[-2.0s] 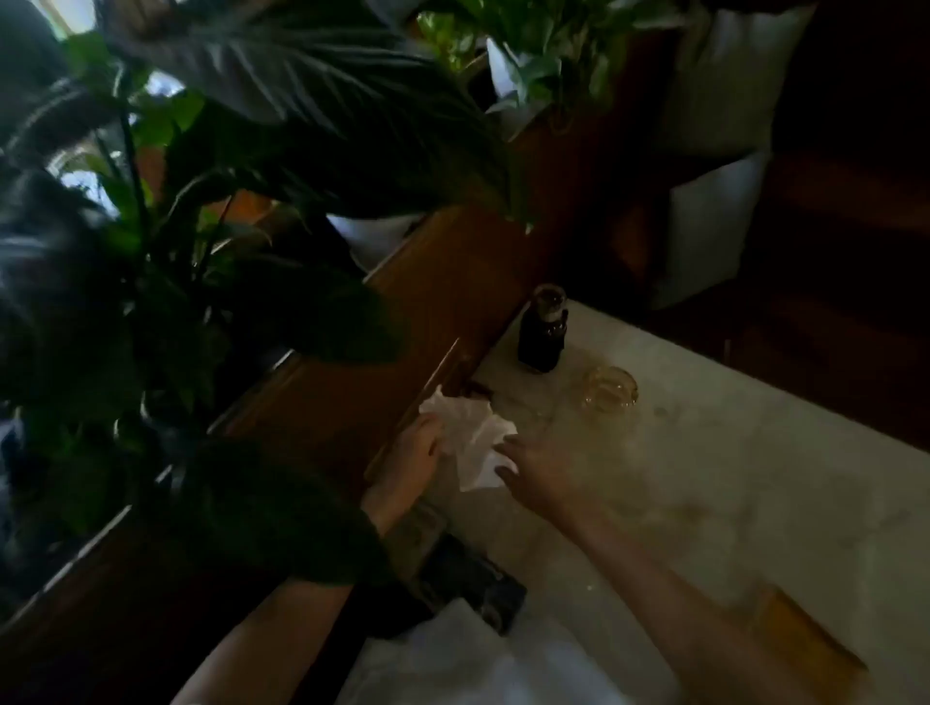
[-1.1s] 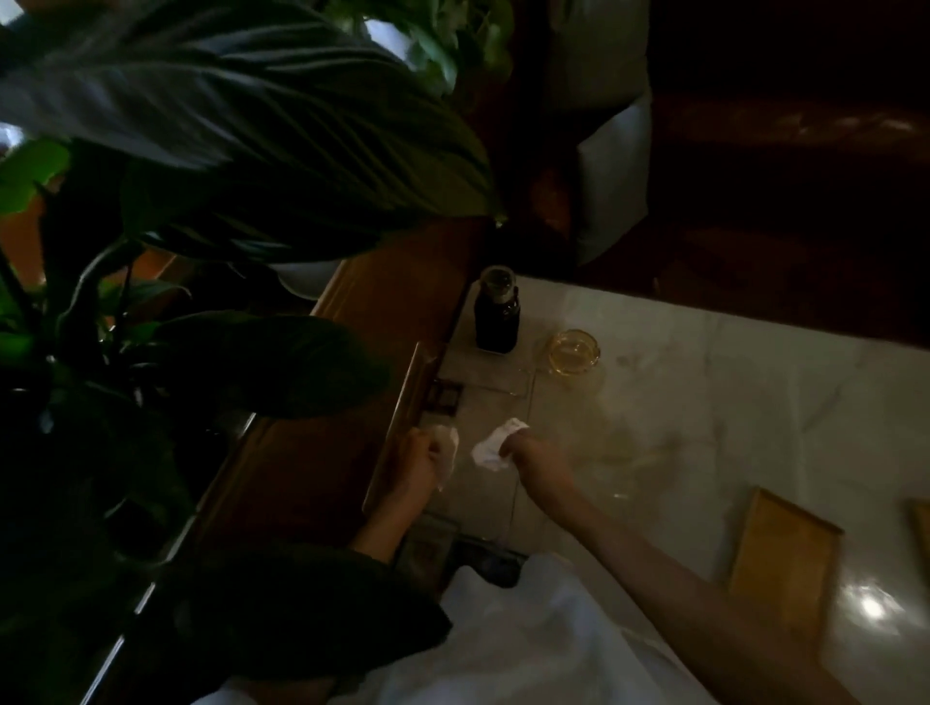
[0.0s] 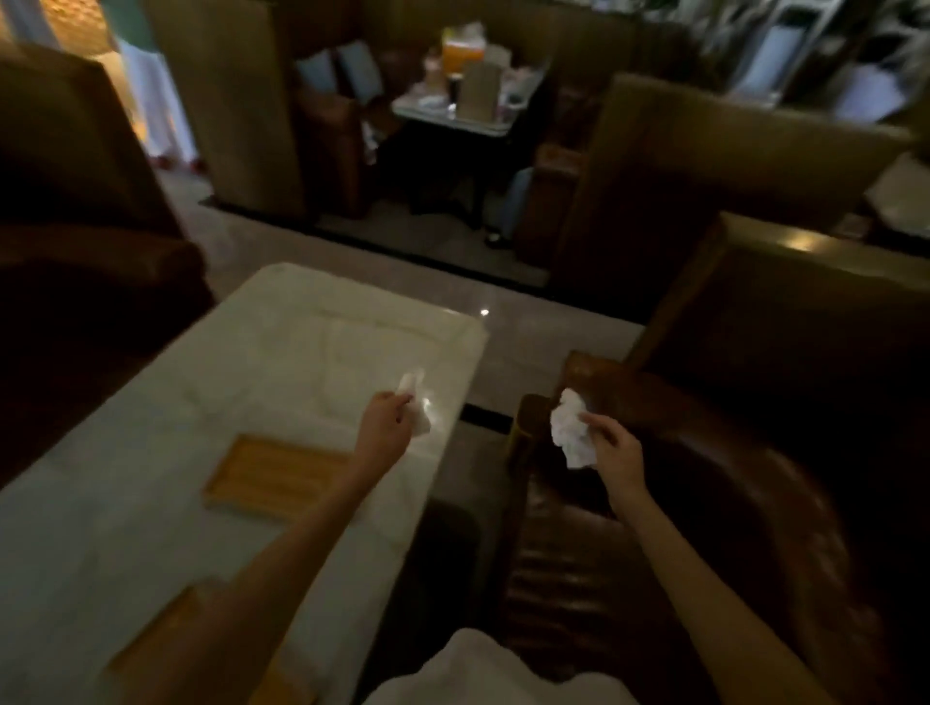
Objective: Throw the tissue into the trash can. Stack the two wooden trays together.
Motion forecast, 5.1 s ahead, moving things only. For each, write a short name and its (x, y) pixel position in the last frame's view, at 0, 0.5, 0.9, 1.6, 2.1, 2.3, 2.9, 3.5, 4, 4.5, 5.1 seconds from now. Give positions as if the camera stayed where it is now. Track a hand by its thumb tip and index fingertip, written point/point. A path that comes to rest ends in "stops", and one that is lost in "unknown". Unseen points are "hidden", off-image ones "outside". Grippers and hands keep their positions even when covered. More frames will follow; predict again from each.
crumpled white tissue: (414, 403) (563, 393) (560, 341) (541, 311) (537, 398) (530, 413) hidden hidden hidden hidden hidden
crumpled white tissue: (571, 429) (655, 419) (619, 363) (585, 305) (559, 392) (550, 412) (543, 352) hidden hidden hidden hidden
left hand: (403, 412)/(410, 403) (546, 389)/(553, 378) (548, 336)/(550, 335) (532, 309)/(535, 311) (538, 398)/(534, 402) (534, 416)/(531, 416) (537, 346)/(528, 348) (429, 305)/(412, 294) (227, 554)/(192, 575) outside outside
right hand: (590, 431)/(579, 420) (647, 435)/(648, 420) (620, 381)/(618, 374) (592, 314)/(587, 310) (562, 388)/(562, 393) (552, 409)/(554, 414) (556, 329)/(563, 322) (483, 320)/(482, 291) (322, 467)/(301, 428) (274, 618)/(256, 566) (263, 656)/(279, 611)

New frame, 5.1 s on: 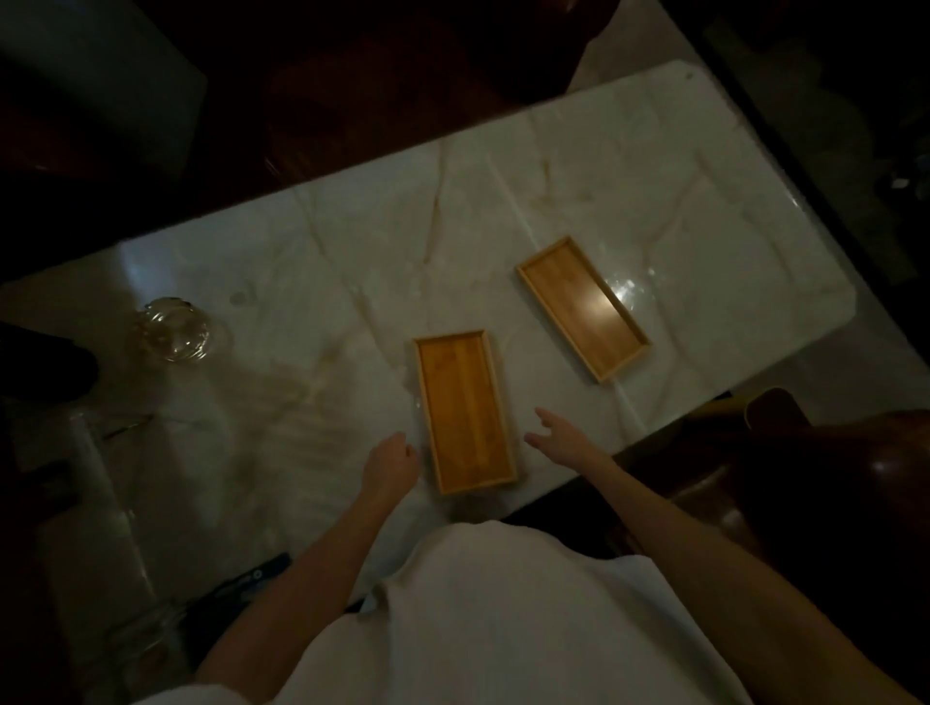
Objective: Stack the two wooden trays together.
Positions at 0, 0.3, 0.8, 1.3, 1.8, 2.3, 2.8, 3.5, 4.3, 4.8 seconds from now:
rectangular wooden tray: (465, 411) (462, 411) (490, 399) (572, 306) (565, 302) (547, 316) (552, 282) (594, 291) (613, 308) (601, 302)
rectangular wooden tray: (583, 308) (583, 308) (583, 308) (583, 308) (583, 308) (564, 316) (569, 280) (608, 268) (630, 286) (614, 278)
left hand: (410, 448)/(401, 442) (437, 450)/(443, 448) (480, 422)/(473, 427) (589, 309)/(574, 316) (571, 313)/(540, 310) (549, 297)/(517, 308) (541, 222)/(506, 240) (589, 306)/(584, 276) (625, 316)/(593, 293) (614, 314)/(590, 301)
right hand: (525, 435)/(539, 410) (467, 435)/(490, 403) (523, 385)/(515, 383) (623, 290)/(616, 293) (617, 280)/(608, 285) (581, 282)/(582, 288) (574, 227)/(576, 224) (639, 282)/(641, 257) (635, 319)/(616, 271) (653, 291)/(648, 267)

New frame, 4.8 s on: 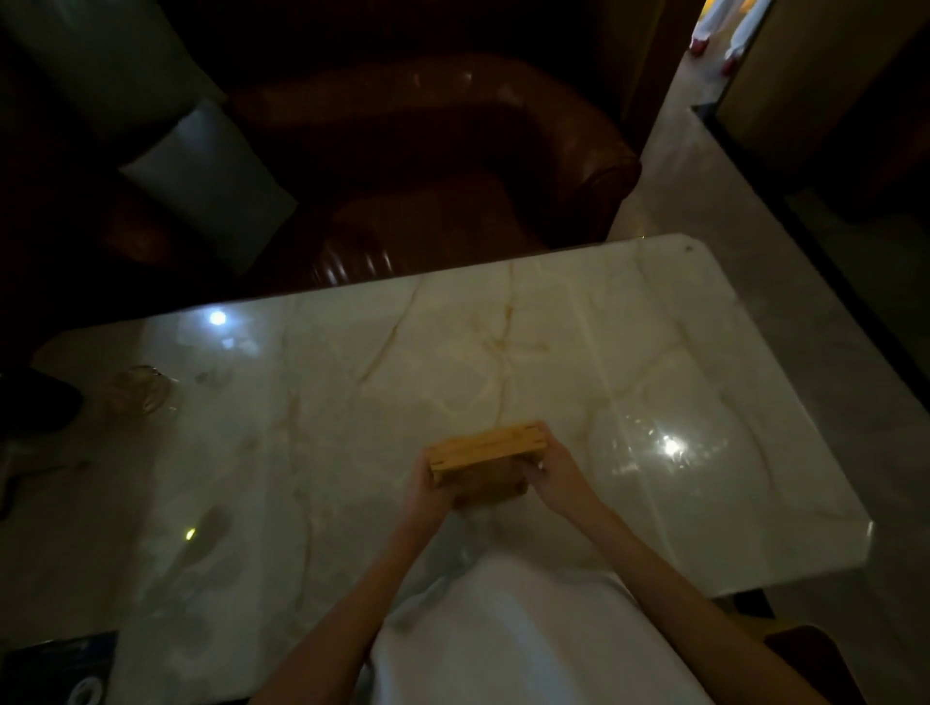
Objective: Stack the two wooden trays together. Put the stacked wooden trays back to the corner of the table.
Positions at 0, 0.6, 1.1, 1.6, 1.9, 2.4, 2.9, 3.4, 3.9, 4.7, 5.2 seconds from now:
rectangular wooden tray: (488, 461) (336, 488) (156, 544) (117, 562) (19, 607) outside outside outside outside outside outside
rectangular wooden tray: (487, 440) (348, 488) (139, 548) (78, 589) outside outside outside outside outside outside outside
left hand: (468, 479)/(454, 459) (295, 466)/(325, 457) (123, 520)/(168, 515) (77, 559)/(88, 534) outside outside outside outside outside outside outside
right hand: (513, 466)/(513, 439) (287, 396)/(330, 333) (132, 513)/(176, 445) (160, 534)/(136, 507) (73, 576)/(86, 537) outside outside outside outside outside outside

